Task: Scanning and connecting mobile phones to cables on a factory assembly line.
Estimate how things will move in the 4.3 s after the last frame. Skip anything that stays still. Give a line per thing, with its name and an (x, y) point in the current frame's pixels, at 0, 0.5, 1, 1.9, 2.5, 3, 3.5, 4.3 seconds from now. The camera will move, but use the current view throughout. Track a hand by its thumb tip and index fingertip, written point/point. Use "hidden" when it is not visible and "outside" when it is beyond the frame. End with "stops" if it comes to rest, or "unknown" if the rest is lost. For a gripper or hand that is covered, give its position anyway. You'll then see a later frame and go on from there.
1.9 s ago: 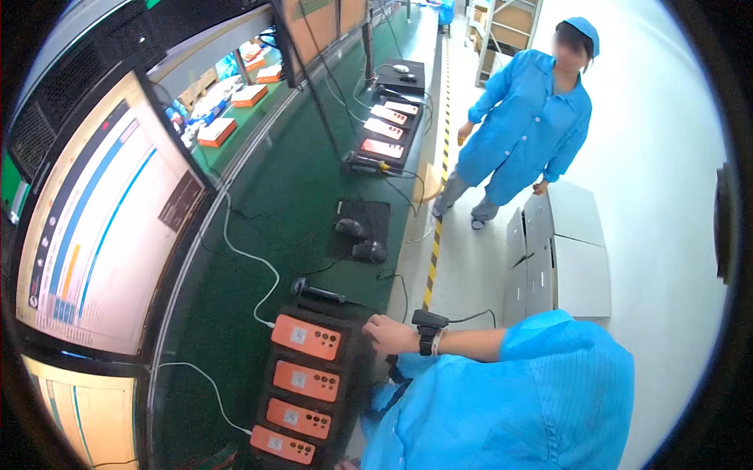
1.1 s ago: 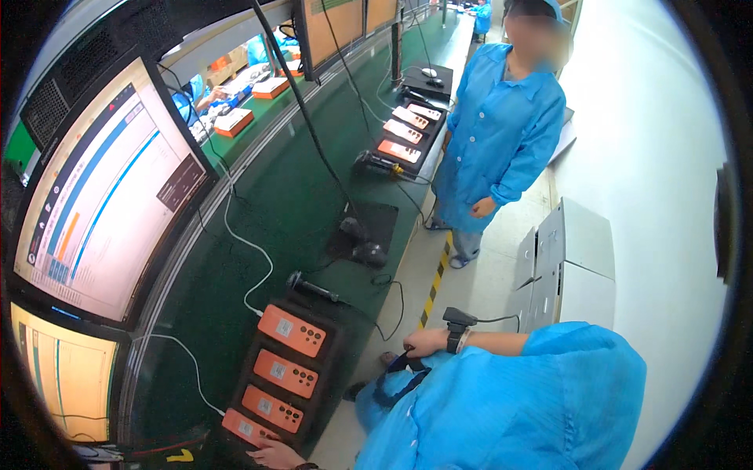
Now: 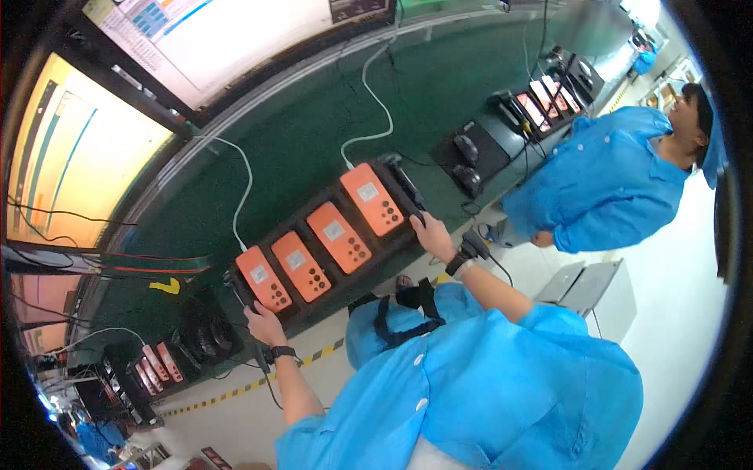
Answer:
left hand: (255, 303)/(247, 307) (254, 300)/(246, 304) (261, 307)/(255, 313) (266, 319)/(256, 325) (267, 321)/(252, 319) (304, 233)/(295, 218) (289, 259)/(284, 232) (326, 194)/(307, 185)
right hand: (412, 220)/(418, 216) (410, 226)/(416, 210) (405, 229)/(412, 215) (400, 207)/(406, 192) (403, 199)/(405, 188) (372, 169)/(376, 156) (393, 177)/(396, 159) (442, 205)/(440, 190)

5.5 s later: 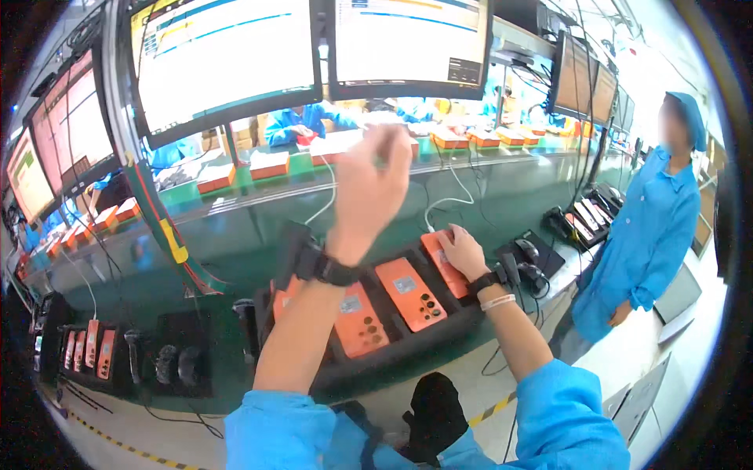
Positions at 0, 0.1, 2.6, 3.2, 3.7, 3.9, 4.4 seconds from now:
left hand: (397, 140)/(403, 144) (394, 121)/(407, 124) unknown
right hand: (440, 239)/(447, 226) (442, 237)/(448, 222) (329, 426)/(327, 380) (303, 439)/(282, 421) (309, 428)/(288, 420) (309, 431)/(285, 428) (323, 435)/(296, 427)

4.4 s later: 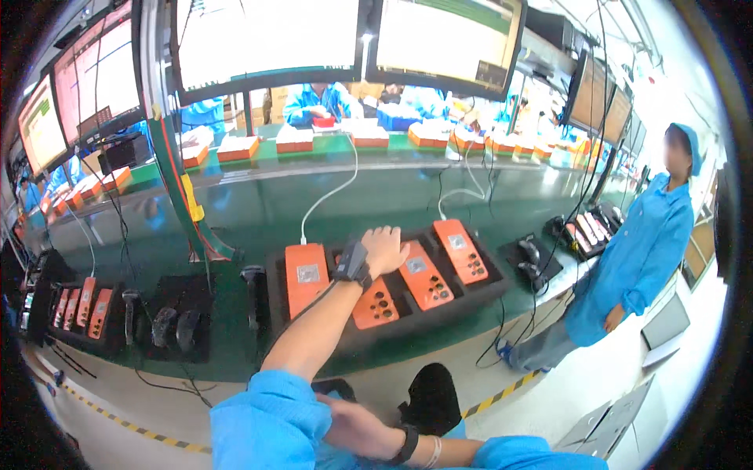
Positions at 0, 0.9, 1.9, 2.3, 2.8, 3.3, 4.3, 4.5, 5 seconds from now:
orange smartphone: (422, 275) (422, 275) (422, 275) (422, 275) (422, 275) (422, 275) (439, 262) stops
orange smartphone: (460, 250) (460, 250) (465, 253) (456, 260) (451, 261) (471, 278) stops
white USB cable: (479, 194) (479, 194) (481, 176) (471, 188) (464, 188) (510, 209) (509, 214) (513, 237) (498, 222)
black handheld barcode scanner: (494, 256) (494, 256) hidden hidden hidden (513, 264) (512, 267) (480, 289) (468, 287)
left hand: (406, 246)/(395, 233) (422, 256)/(415, 248) (425, 248)/(415, 247) (402, 248)/(394, 247) (408, 249)/(390, 246) (408, 246)/(394, 250) (453, 251)/(450, 229) stops
right hand: (323, 407)/(295, 399) (532, 279)/(524, 275) (473, 198)/(470, 203) (453, 210)/(455, 214) (456, 206)/(458, 209) (509, 268)/(509, 262) (520, 276)/(523, 255) (484, 306)/(496, 281) (468, 306)/(485, 286)

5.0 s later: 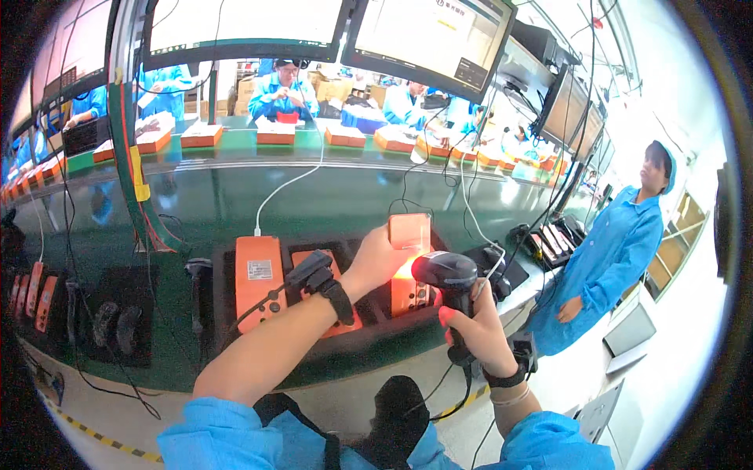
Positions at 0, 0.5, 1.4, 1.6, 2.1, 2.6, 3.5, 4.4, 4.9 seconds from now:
orange smartphone: (260, 280) (260, 280) (260, 280) (260, 280) (260, 280) (260, 280) (274, 279) (277, 312) (277, 312)
orange smartphone: (411, 261) (411, 261) (415, 263) (418, 264) (434, 267) (436, 266) (397, 261) stops
white USB cable: (474, 221) (482, 229) (475, 217) (478, 218) (489, 195) (491, 192) (421, 195) stops
white USB cable: (292, 181) (292, 181) (292, 181) (292, 181) (292, 181) (292, 181) (298, 183) (279, 159) (321, 198)
black handheld barcode scanner: (452, 288) (460, 295) (477, 269) (476, 280) stops
black handheld barcode scanner: (198, 289) (198, 289) (198, 289) (198, 289) (198, 289) (198, 289) (198, 289) (168, 238) (254, 285)
left hand: (419, 247)/(417, 229) (419, 247)/(419, 225) (424, 241)/(422, 232) (430, 245)/(425, 232) (450, 257)/(443, 237) (449, 255)/(445, 237) (294, 338)/(285, 315) (181, 255)/(177, 255) (273, 277)/(277, 290)
right hand: (442, 311)/(460, 289) (457, 310)/(470, 288) (467, 269)/(464, 267) (474, 257)/(472, 256) (462, 212)/(456, 214) (454, 217)/(452, 225) (264, 222)/(275, 230) (250, 221)/(259, 215) (308, 273)/(319, 238)

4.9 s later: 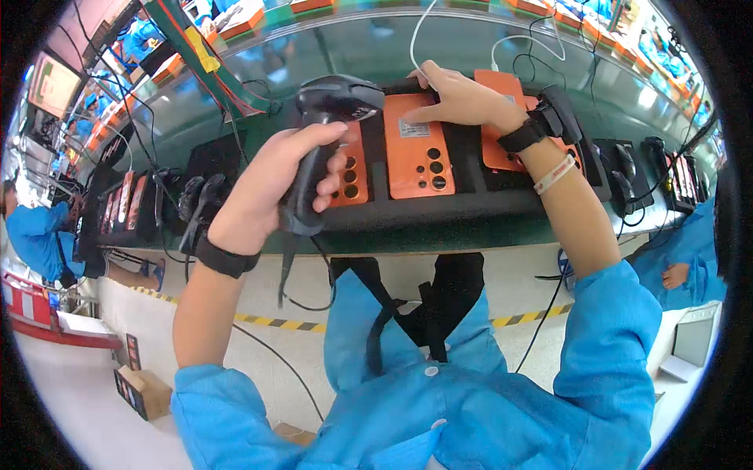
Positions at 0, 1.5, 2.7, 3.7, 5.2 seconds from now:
orange smartphone: (418, 145) (418, 145) (431, 126) (447, 135) (424, 132)
white USB cable: (415, 35) (443, 19) outside outside hidden
black handheld barcode scanner: (321, 135) (280, 136) hidden (282, 153) (282, 153)
left hand: (340, 125)/(351, 140) (293, 138)/(296, 142) (419, 84)/(414, 66) (458, 97)/(446, 79) unknown
right hand: (405, 123)/(423, 85) (422, 128)/(445, 109) (475, 40)/(476, 52) (455, 44)/(461, 42) unknown

